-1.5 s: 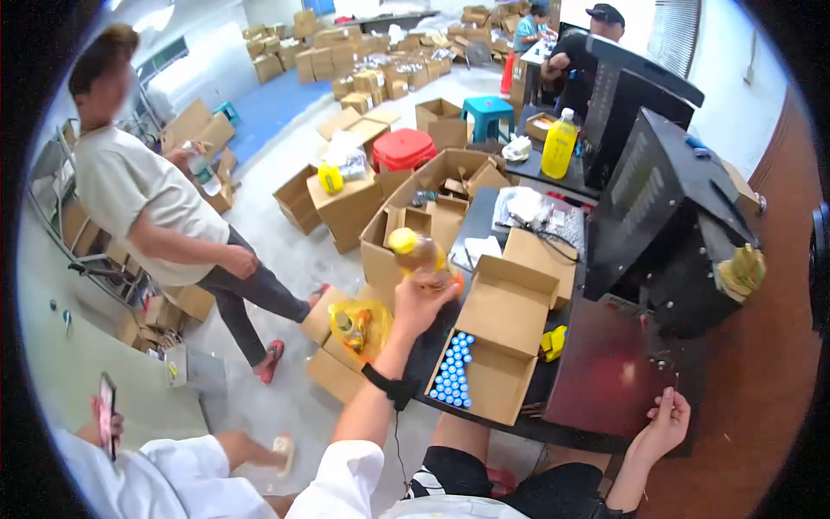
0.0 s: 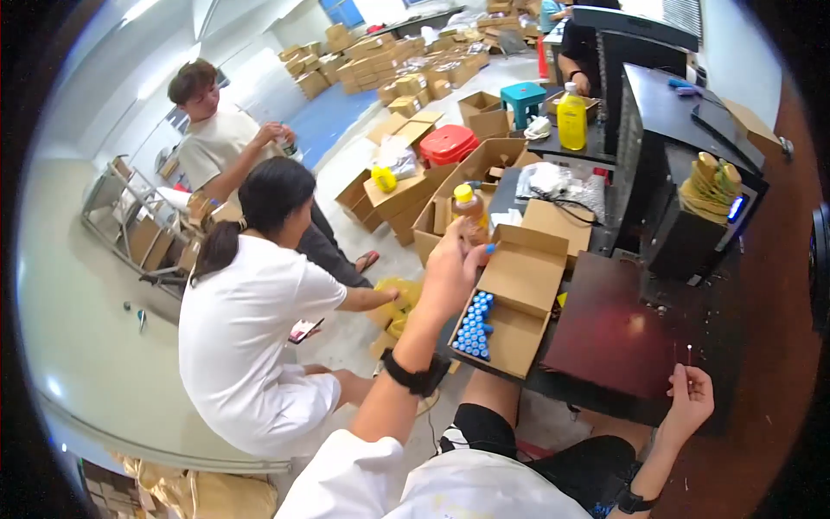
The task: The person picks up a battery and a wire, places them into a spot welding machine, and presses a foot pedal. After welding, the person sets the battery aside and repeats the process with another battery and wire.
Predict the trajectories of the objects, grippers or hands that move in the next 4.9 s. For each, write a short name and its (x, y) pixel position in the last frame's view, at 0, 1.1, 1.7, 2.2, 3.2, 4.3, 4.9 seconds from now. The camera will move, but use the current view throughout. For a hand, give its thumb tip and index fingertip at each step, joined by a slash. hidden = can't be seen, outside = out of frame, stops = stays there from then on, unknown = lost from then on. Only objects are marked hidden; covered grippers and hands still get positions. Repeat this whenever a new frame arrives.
blue cylindrical battery: (490, 248) (620, 329) (619, 321) (613, 315) (636, 308) (637, 309) (627, 309)
red and black wire with white connector: (687, 357) (684, 344) (678, 335) (679, 334) (676, 359) (679, 355) (672, 330)
left hand: (491, 264)/(480, 256) (611, 340)/(611, 327) (616, 334)/(612, 320) (616, 328)/(609, 320) (636, 321)/(621, 308) stops
right hand: (680, 366)/(683, 367) (680, 349)/(681, 352) (678, 343)/(678, 347) (674, 347)/(676, 347) (672, 369)/(678, 366) (674, 365)/(679, 362) (668, 341)/(672, 338)

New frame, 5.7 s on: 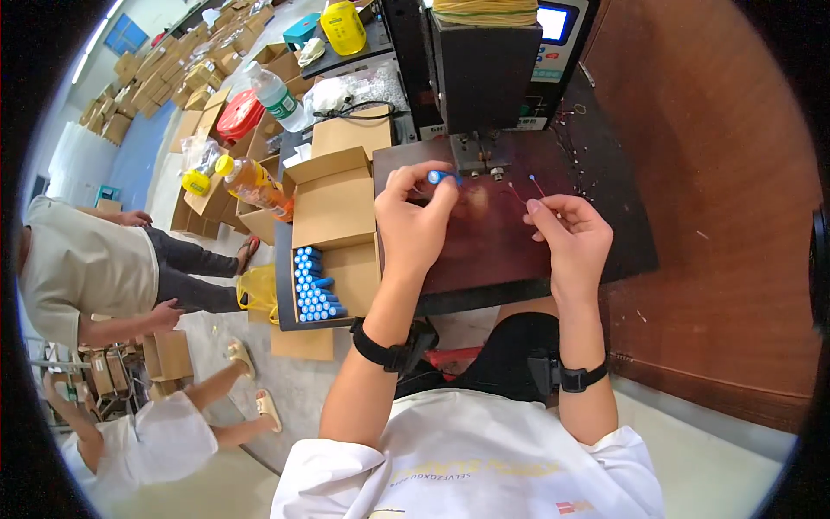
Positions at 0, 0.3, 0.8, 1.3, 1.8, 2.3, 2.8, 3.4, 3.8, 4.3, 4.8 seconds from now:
large yellow bottle with white cap: (342, 27) (342, 27) (342, 27) (342, 27) (342, 27) (342, 27) (343, 25) outside (283, 17) (273, 3) (329, 72)
blue cylindrical battery: (441, 178) (445, 175) (479, 183) (479, 183) (481, 184) (508, 213) (507, 214) (506, 215) (624, 291) (633, 365) hidden
red and black wire with white connector: (536, 195) (512, 215) (506, 189) (502, 188) (500, 191) (549, 213) (546, 218) (543, 223) (645, 295) hidden hidden
left hand: (447, 182)/(442, 171) (453, 182)/(445, 171) (482, 196)/(470, 191) (480, 196)/(469, 192) (481, 198)/(466, 195) (420, 158)/(421, 146) (357, 25)/(318, 29) outside (300, 4)/(248, 20) (287, 1)/(244, 7) (332, 66)/(309, 57)
right hand: (536, 204)/(542, 201) (520, 223)/(524, 218) (520, 198)/(522, 192) (516, 196)/(518, 191) (517, 196)/(520, 193) (551, 216)/(556, 218) (558, 253)/(565, 251) (552, 223)/(558, 226) (662, 285)/(662, 287) (655, 364)/(656, 365) (607, 387)/(608, 387)

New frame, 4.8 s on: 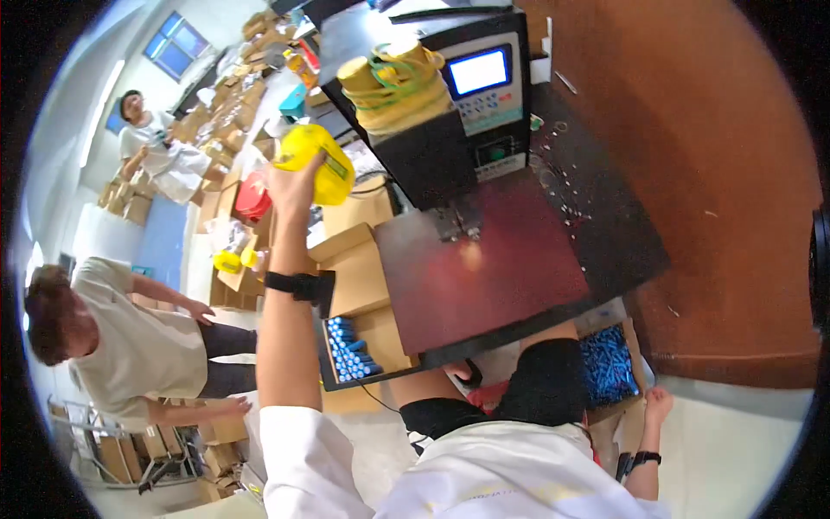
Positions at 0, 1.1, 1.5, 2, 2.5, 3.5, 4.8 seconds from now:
large yellow bottle with white cap: (315, 162) (319, 142) (320, 136) (337, 150) (329, 155) stops
blue cylindrical battery: hidden hidden hidden hidden hidden (430, 254) (459, 240)
left hand: (316, 157)/(295, 151) (260, 189)/(262, 179) (331, 127)/(297, 136) (351, 143)/(308, 146) (330, 317)/(320, 313) (431, 267)/(421, 258) (466, 248)/(446, 243)
right hand: (648, 387)/(649, 387) (638, 394)/(636, 398) (639, 398)/(639, 407) (642, 390)/(639, 396) (657, 332)/(655, 330) (539, 248)/(547, 251) (525, 253)/(533, 253)

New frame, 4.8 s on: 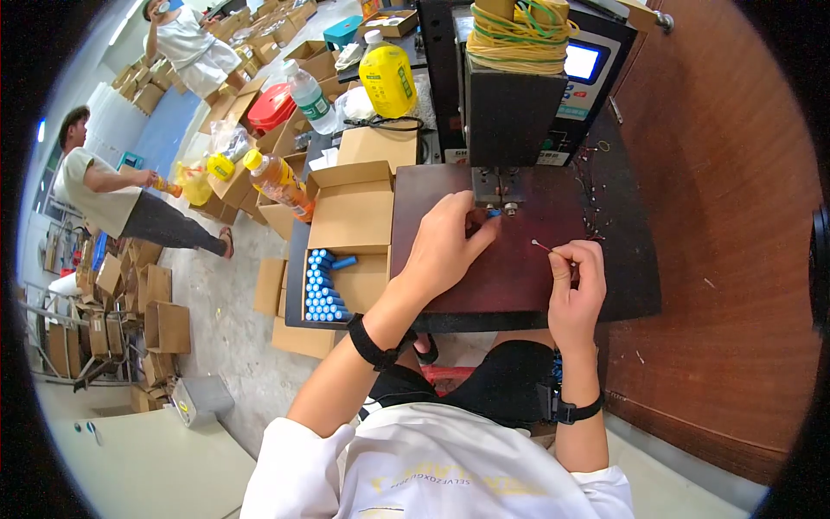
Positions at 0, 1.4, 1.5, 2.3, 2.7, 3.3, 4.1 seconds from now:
blue cylindrical battery: (492, 213) (495, 214) (495, 214) (635, 342) hidden hidden hidden
red and black wire with white connector: (545, 248) (516, 216) (515, 216) (646, 352) hidden hidden hidden
blue cylindrical battery: hidden hidden hidden hidden hidden (342, 251) (430, 245)
left hand: (496, 224)/(477, 211) (496, 228)/(482, 220) (496, 228)/(483, 218) (405, 242)/(401, 222) (331, 272)/(329, 266) (339, 265)/(331, 261) (433, 255)/(426, 251)
right hand: (555, 251)/(562, 254) (519, 221)/(526, 226) (519, 222)/(527, 226) (652, 356)/(652, 360) (630, 333)/(630, 335) (592, 239)/(589, 230) (618, 262)/(617, 262)

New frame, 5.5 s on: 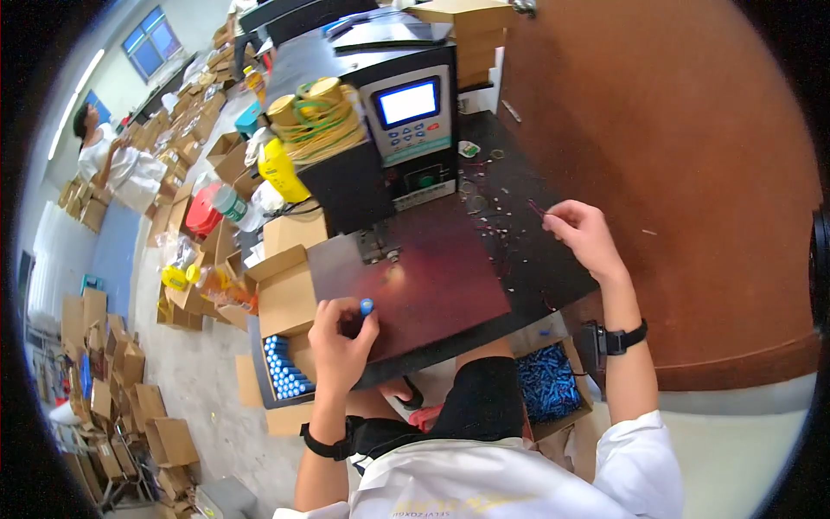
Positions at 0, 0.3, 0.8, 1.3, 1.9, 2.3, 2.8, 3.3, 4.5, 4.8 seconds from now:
blue cylindrical battery: (366, 308) (375, 302) (388, 273) (424, 311) (435, 318) (393, 291) (395, 266) stops
red and black wire with white connector: (539, 211) (545, 246) (491, 302) (489, 313) (487, 300) (479, 277) (482, 274) (472, 271) stops
left hand: (371, 316)/(359, 311) (377, 312)/(367, 301) (397, 279)/(385, 271) (425, 313)/(419, 301) (442, 325)/(434, 312) (406, 297)/(394, 288) (402, 275)/(387, 268) stops
right hand: (549, 219)/(547, 221) (554, 262)/(555, 260) (494, 313)/(496, 307) (500, 320)/(509, 317) (498, 301)/(502, 297) (493, 281)/(499, 276) (497, 276)/(500, 273) (488, 274)/(492, 272) (489, 292)/(493, 288) (487, 291)/(492, 287)

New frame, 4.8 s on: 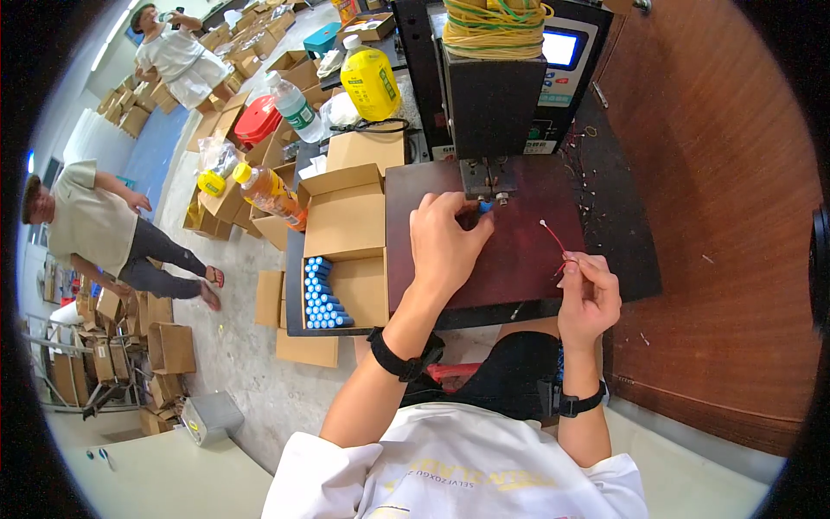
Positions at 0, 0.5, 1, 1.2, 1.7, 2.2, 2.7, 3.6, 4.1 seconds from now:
blue cylindrical battery: (485, 206) (483, 205) (483, 213) (478, 211) (486, 207) (487, 205) (562, 253) hidden hidden
red and black wire with white connector: (558, 243) (554, 241) (550, 226) (526, 220) (512, 221) (511, 218) (595, 271) hidden hidden
left hand: (488, 218)/(471, 212) (487, 218)/(472, 212) (490, 218)/(464, 216) (489, 216)/(466, 214) (490, 217)/(473, 220) (492, 215)/(474, 216) (489, 260)/(472, 246) (345, 321)/(342, 318) (361, 293)/(356, 276)
right hand: (572, 264)/(580, 261) (568, 262)/(574, 257) (573, 241)/(578, 241) (550, 233)/(554, 231) (526, 233)/(533, 228) (527, 230)/(532, 228) (611, 286)/(617, 284) (619, 336)/(613, 336) (639, 320)/(633, 313)

